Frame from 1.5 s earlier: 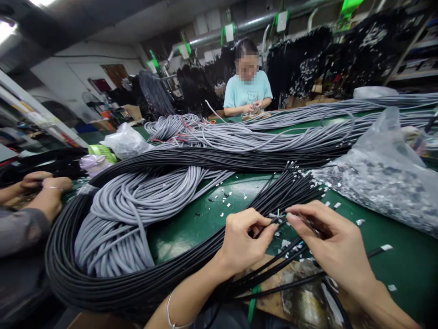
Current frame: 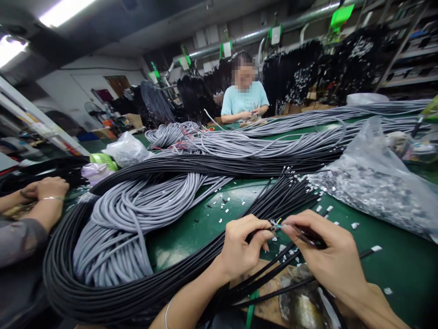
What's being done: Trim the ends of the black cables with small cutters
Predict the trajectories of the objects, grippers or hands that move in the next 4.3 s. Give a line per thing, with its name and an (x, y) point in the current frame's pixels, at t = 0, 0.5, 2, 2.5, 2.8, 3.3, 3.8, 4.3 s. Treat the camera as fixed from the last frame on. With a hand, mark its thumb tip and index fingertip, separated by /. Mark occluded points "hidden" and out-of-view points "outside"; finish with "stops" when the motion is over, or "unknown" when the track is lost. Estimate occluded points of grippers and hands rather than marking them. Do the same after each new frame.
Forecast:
small cutters: (311, 238) (304, 230) (300, 240) hidden hidden hidden hidden (294, 234)
black cable: (266, 227) (268, 229) (254, 227) (260, 234) (261, 235) (262, 237) (262, 238) (257, 232)
left hand: (269, 230)/(274, 237) (277, 230)/(274, 248) (257, 230)/(255, 239) (260, 234)/(267, 253) (258, 238)/(272, 257) (258, 240)/(273, 261) (268, 253)/(272, 268) (261, 237)/(264, 236)
right hand: (287, 229)/(285, 231) (278, 231)/(273, 229) (278, 226)/(270, 230) (275, 228)/(276, 254) (273, 233)/(273, 253) (275, 234)/(276, 253) (273, 241)/(282, 264) (284, 229)/(278, 228)

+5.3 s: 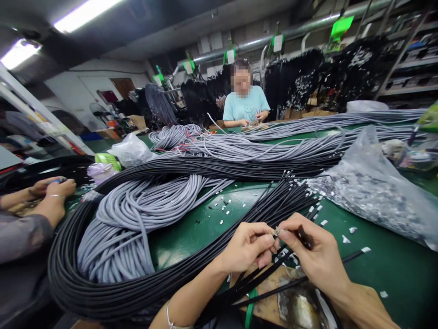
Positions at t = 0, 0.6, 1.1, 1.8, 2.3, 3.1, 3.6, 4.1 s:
small cutters: (305, 239) (303, 233) (301, 237) (288, 234) (296, 243) (301, 242) (300, 240) (300, 250)
black cable: (269, 237) (266, 232) (266, 232) (258, 231) (260, 234) (261, 230) stops
left hand: (278, 236)/(276, 249) (262, 231)/(269, 236) (262, 232)/(270, 234) (257, 229)/(263, 230) (254, 232)/(265, 236) (266, 227)/(263, 247) (272, 231)/(265, 250) (271, 227)/(268, 245)
right hand: (281, 232)/(280, 239) (276, 230)/(275, 233) (278, 232)/(277, 238) (280, 234)/(269, 220) (275, 238)/(262, 231) (277, 234)/(268, 230) (275, 230)/(275, 239) (287, 238)/(278, 236)

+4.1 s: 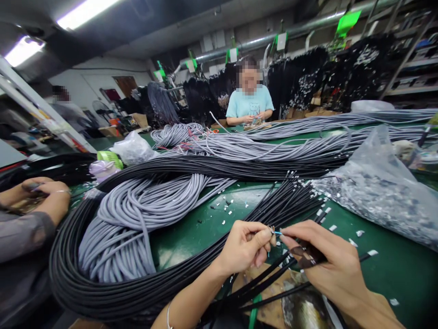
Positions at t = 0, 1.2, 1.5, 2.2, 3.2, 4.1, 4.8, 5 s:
small cutters: (307, 254) (305, 245) (303, 238) (291, 255) hidden (314, 205) (308, 216) (306, 219)
black cable: (268, 232) (271, 236) (274, 241) (274, 238) hidden hidden hidden hidden
bundle of black cables: (137, 293) (137, 293) (137, 293) (137, 293) (137, 293) (137, 293) (132, 309) outside
left hand: (276, 229)/(272, 248) (279, 235)/(274, 249) (280, 238)/(276, 252) (283, 234)/(280, 249) (290, 232)/(283, 239) outside/(237, 286) (210, 245)/(199, 223) (244, 248)/(231, 215)
right hand: (292, 241)/(283, 239) (286, 236)/(282, 245) (283, 231)/(293, 252) (288, 244)/(279, 237) unknown

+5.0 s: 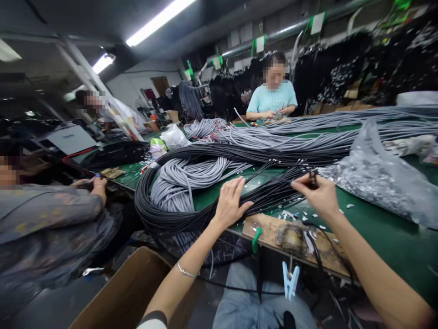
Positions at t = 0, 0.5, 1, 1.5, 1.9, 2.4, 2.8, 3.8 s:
small cutters: (303, 190) (296, 194) (304, 190) (307, 192) (308, 192) (310, 191) (308, 200) (311, 192)
left hand: (254, 201)/(246, 180) (282, 191)/(285, 191) (282, 193)/(285, 196) (280, 190)/(285, 199) (277, 188)/(280, 198) (281, 194)/(282, 198) stops

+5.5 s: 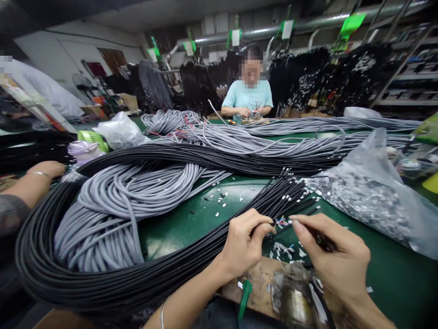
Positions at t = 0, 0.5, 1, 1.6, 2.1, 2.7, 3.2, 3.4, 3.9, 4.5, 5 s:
small cutters: (322, 241) (320, 254) (300, 248) (296, 251) (314, 243) (316, 255) (307, 252) (293, 250) (308, 247) (310, 246) (287, 231)
black cable: (270, 224) (275, 230) (273, 238) (272, 243) (272, 236) (271, 227) (272, 227) (275, 230) (278, 238) (274, 242) (263, 229)
left hand: (269, 224)/(275, 231) (273, 233)/(281, 233) (275, 241)/(276, 251) (275, 241)/(271, 254) (273, 232)/(271, 248) (281, 228)/(273, 236) (283, 234)/(266, 238) (282, 234)/(275, 234) (281, 243)/(277, 242) (284, 245)/(276, 246) (269, 231)/(261, 236)
right hand: (297, 227)/(292, 224) (291, 239)/(286, 234) (297, 251)/(286, 229) (292, 252)/(279, 243) (291, 240)/(283, 235) (303, 238)/(290, 231) (287, 234)/(280, 232) (292, 238)/(282, 233) (287, 235)/(281, 243) (289, 237)/(286, 242) (289, 235)/(289, 221)

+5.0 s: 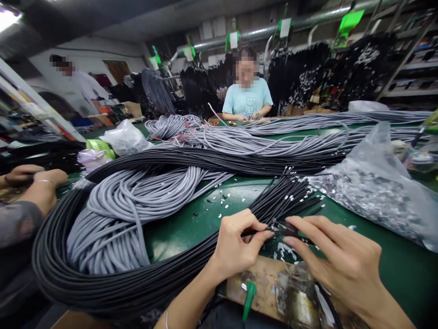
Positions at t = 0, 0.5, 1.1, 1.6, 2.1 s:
small cutters: (289, 230) (285, 231) (317, 236) (319, 244) (298, 251)
left hand: (270, 231)/(263, 237) (266, 232)/(265, 238) (273, 235)/(269, 240) (271, 229)/(268, 250) (273, 230)/(274, 248)
right hand: (291, 234)/(290, 220) (290, 237)/(287, 228) (293, 231)/(285, 212) (297, 232)/(293, 231) (292, 242)/(278, 230)

